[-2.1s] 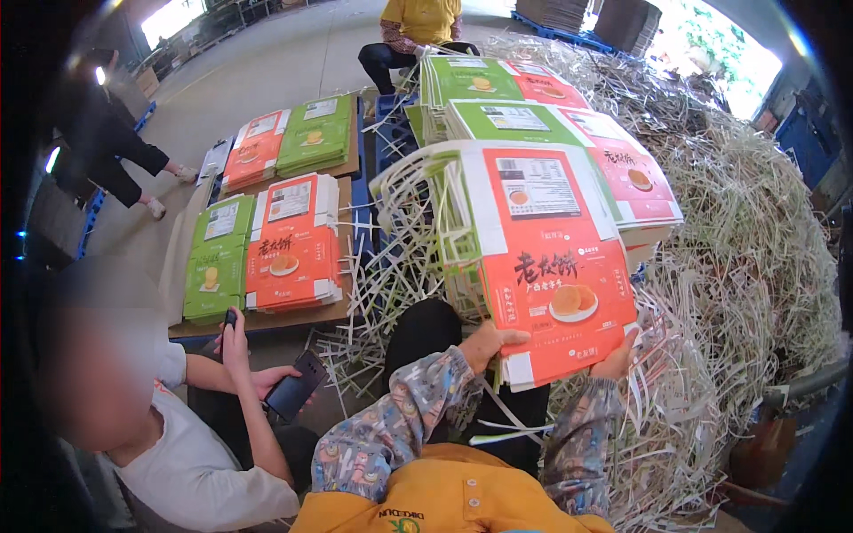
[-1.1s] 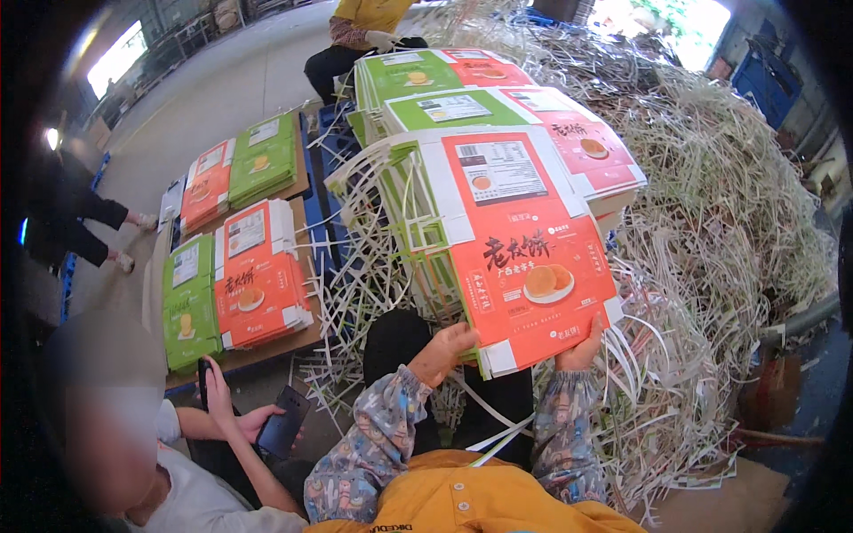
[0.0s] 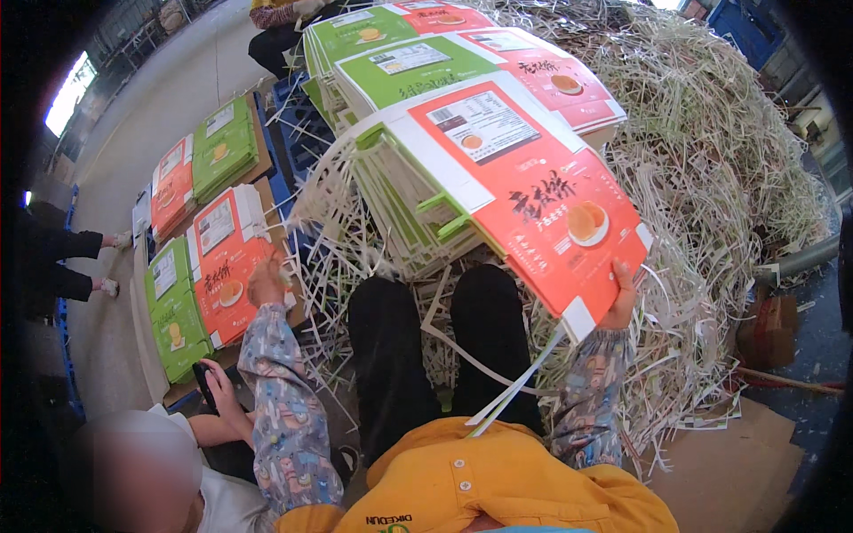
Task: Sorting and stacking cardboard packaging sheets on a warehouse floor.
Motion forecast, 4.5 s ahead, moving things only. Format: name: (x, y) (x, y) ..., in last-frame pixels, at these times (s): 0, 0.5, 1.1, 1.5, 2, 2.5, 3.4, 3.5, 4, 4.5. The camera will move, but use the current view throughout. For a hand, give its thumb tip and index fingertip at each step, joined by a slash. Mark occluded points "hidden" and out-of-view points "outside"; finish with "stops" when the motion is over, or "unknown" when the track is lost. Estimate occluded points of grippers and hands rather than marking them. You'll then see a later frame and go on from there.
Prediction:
bundle of red carton blanks: (526, 187) (527, 183) (534, 199) (524, 185) (519, 183) (519, 205) (529, 215) (532, 216) (508, 193) (473, 203)
long cardboard edge trim: (340, 153) (345, 154) (348, 166) (351, 175) (355, 188) (312, 201) (323, 174) (269, 156) (331, 108) (391, 84)
left hand: (294, 259)/(288, 264) (381, 260)/(375, 251) (532, 339)/(537, 347) (479, 285)/(486, 284) (443, 207)/(441, 216) (296, 224)/(288, 231) (348, 161)/(344, 150) (316, 126)/(313, 120) (353, 124)/(350, 108) (444, 288)/(438, 268)
right hand: (616, 263)/(605, 247) (604, 263)/(600, 250) (599, 260)/(594, 252) (596, 261)/(591, 251) (595, 265)/(591, 253) (629, 261)/(617, 248) (627, 274)/(616, 262) (631, 276)/(620, 261) (578, 280)/(573, 266) (572, 302)/(570, 292)

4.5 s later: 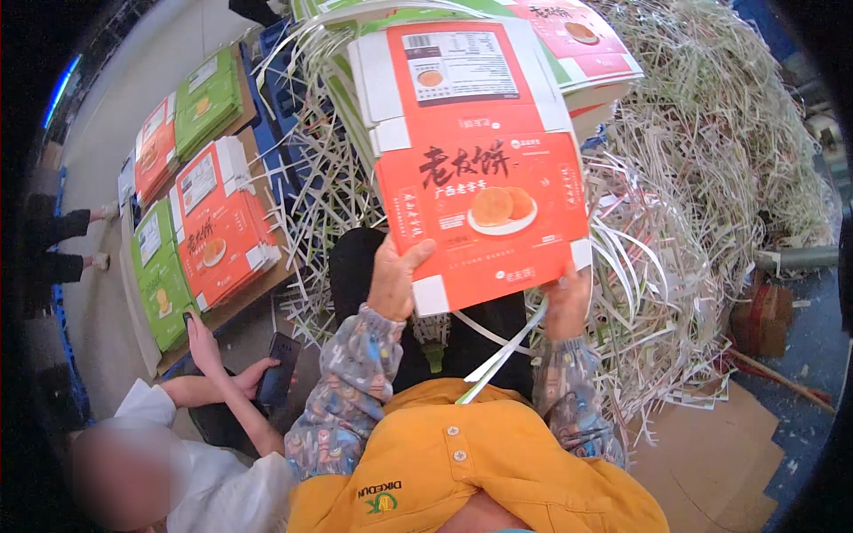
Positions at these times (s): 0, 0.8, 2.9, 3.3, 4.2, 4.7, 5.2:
bundle of red carton blanks: (469, 149) (456, 173) (435, 217) (439, 229) (610, 115) (449, 115) (436, 128)
long cardboard edge trim: (360, 16) (360, 16) (577, 61) hidden hidden hidden hidden
left hand: (433, 243)/(427, 221) (393, 260)/(391, 238) (360, 310)/(362, 290) (366, 319)/(368, 296) (453, 221)/(447, 176) (363, 256)/(350, 225) (363, 253)/(330, 210)
right hand: (573, 265)/(572, 253) (581, 186)/(588, 174) (687, 125)/(691, 111) (537, 176)/(524, 182) (759, 151)/(744, 131) (642, 149)/(644, 104) (613, 150)/(638, 111)

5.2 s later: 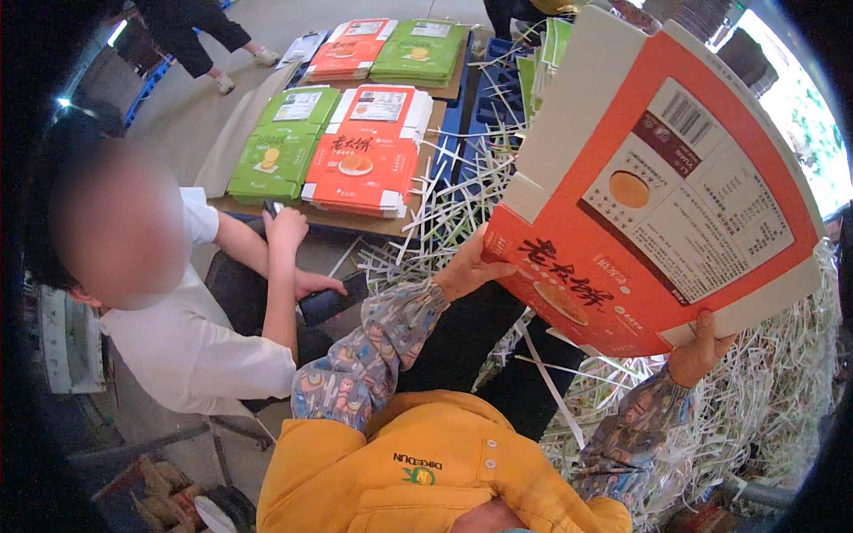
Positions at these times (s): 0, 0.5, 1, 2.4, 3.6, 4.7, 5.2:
bundle of red carton blanks: (626, 233) (610, 260) (599, 214) (349, 122) (368, 124) (378, 137) (378, 137)
bunch of cardboard offcut strips: hidden hidden hidden (583, 206) (583, 206) (607, 179) (578, 273)
left hand: (516, 271)/(514, 224) (496, 274)/(469, 245) (528, 255)/(541, 235) (350, 189)/(336, 182) (432, 149)/(433, 134) (411, 295)/(410, 283) (423, 272)/(423, 264)
right hand: (706, 313)/(729, 300) (725, 323)/(739, 314) (714, 280)/(755, 261) (556, 227)/(554, 224) (522, 316)/(521, 316) (661, 208)/(668, 199) (592, 290)/(599, 278)

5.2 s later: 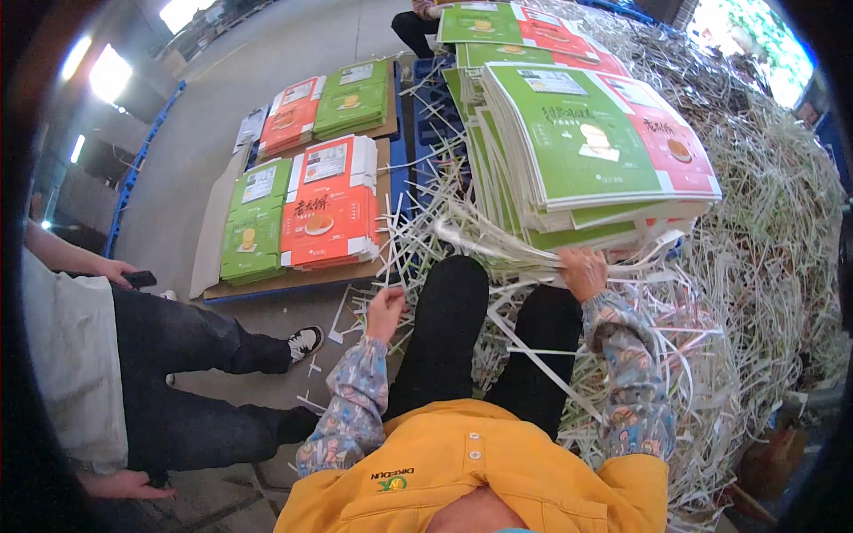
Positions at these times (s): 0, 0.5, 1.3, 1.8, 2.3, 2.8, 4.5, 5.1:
bunch of cardboard offcut strips: (546, 253) (656, 353) (675, 329) stops
left hand: (402, 300)/(401, 293) (492, 221)/(498, 215) (541, 212)/(539, 200) (548, 220)/(540, 202) (542, 211)/(540, 204) (539, 204)/(544, 197) (534, 204)/(541, 195) (535, 199)/(541, 190)
right hand: (565, 264)/(568, 249) (641, 399)/(646, 398) (623, 333)/(632, 322) (585, 272)/(586, 265) (577, 223)/(573, 220) (576, 216)/(573, 210) (590, 203)/(586, 201) (594, 200)/(591, 198)

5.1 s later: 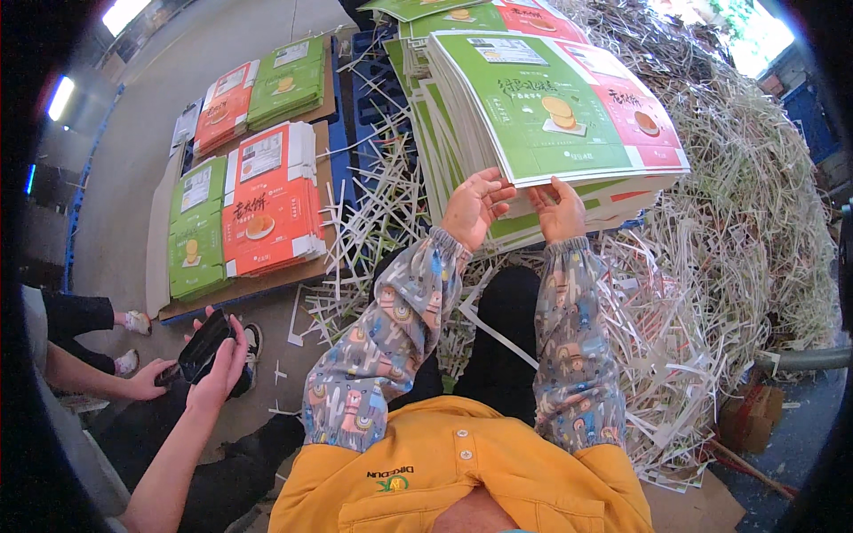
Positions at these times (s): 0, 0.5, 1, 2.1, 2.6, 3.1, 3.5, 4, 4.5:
bundle of green and red printed sheets: (566, 101) (567, 100) (570, 99) (573, 153) (574, 153) (574, 152) (575, 156) (574, 148) (550, 152)
left hand: (493, 182)/(498, 171) (506, 191)/(509, 173) (517, 192)/(512, 167) (388, 132)/(386, 126) (413, 72)/(414, 79) (419, 81)/(415, 81) (421, 86)/(421, 83) (422, 170)/(445, 181) (495, 252)/(492, 239)
right hand: (557, 178)/(554, 176) (553, 176)/(553, 176) (555, 165)/(549, 161) (596, 278)/(588, 263) (603, 274)/(584, 264) (597, 271)/(582, 264) (598, 274)/(584, 264) (593, 264)/(581, 252) (570, 253)/(549, 242)

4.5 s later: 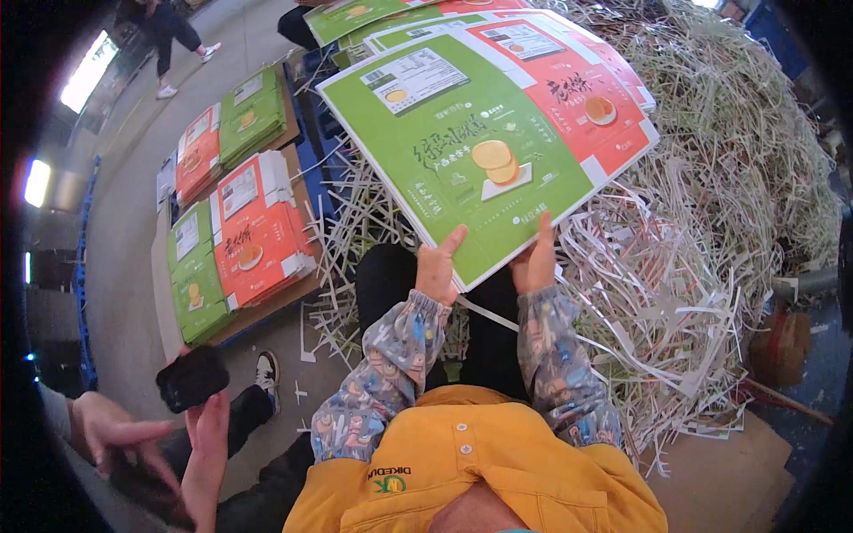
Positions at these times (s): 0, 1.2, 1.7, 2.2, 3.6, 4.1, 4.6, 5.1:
bundle of green and red printed sheets: (507, 120) (487, 114) (495, 112) (505, 123) (510, 124) (515, 123) stops
left hand: (462, 230)/(460, 219) (481, 217)/(480, 204) (482, 214)/(482, 202) (471, 215)/(475, 203) (471, 231)/(465, 219) (467, 230)/(463, 220) stops
right hand: (542, 216)/(520, 210) (565, 204)/(543, 195) (559, 200)/(540, 193) (561, 209)/(542, 200) (533, 233)/(532, 235) (532, 229)/(532, 239) (542, 233)/(537, 231) (534, 231)/(528, 227)

